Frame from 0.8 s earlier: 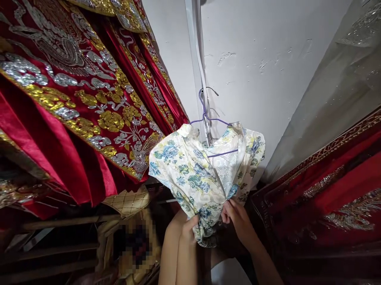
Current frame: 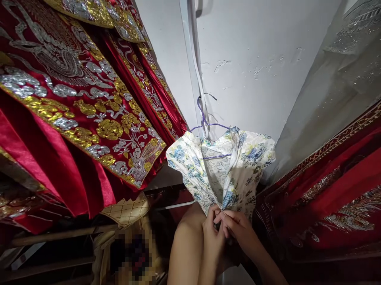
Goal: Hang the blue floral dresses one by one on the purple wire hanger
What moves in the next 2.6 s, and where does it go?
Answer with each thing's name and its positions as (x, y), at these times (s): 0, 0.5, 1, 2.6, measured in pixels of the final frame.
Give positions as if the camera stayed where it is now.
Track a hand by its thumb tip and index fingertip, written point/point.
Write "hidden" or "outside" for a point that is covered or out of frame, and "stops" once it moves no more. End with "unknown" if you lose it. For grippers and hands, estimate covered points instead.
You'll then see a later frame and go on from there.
blue floral dress: (219, 176) (215, 171) (217, 172) (228, 212)
left hand: (224, 216)/(223, 212) (231, 205)/(236, 213) (216, 194)/(217, 196) (228, 201)/(231, 182)
right hand: (218, 213)/(215, 228) (222, 173)/(232, 190) (216, 148)/(215, 158) (222, 180)/(212, 203)

